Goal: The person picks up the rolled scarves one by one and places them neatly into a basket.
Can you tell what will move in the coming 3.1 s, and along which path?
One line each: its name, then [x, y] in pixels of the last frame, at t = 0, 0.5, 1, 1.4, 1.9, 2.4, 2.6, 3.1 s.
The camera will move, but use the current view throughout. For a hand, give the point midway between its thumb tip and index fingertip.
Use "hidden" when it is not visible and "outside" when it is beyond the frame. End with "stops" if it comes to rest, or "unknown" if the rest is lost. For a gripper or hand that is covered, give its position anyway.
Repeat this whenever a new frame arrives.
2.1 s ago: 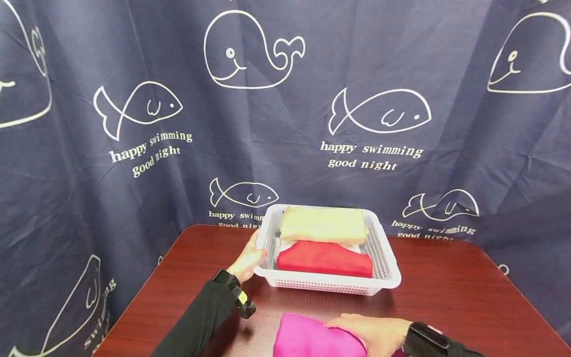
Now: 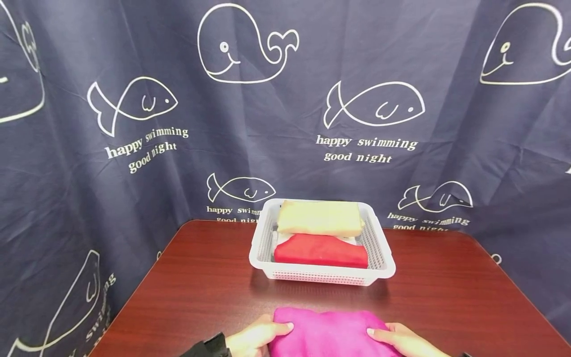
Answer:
magenta folded scarf: [332, 335] [331, 317] [330, 252] [326, 218] [322, 225] [323, 238] [323, 239] [322, 242]
left hand: [294, 335] [286, 305] [280, 238] [277, 205] [279, 212] [282, 226] [282, 230] [283, 235]

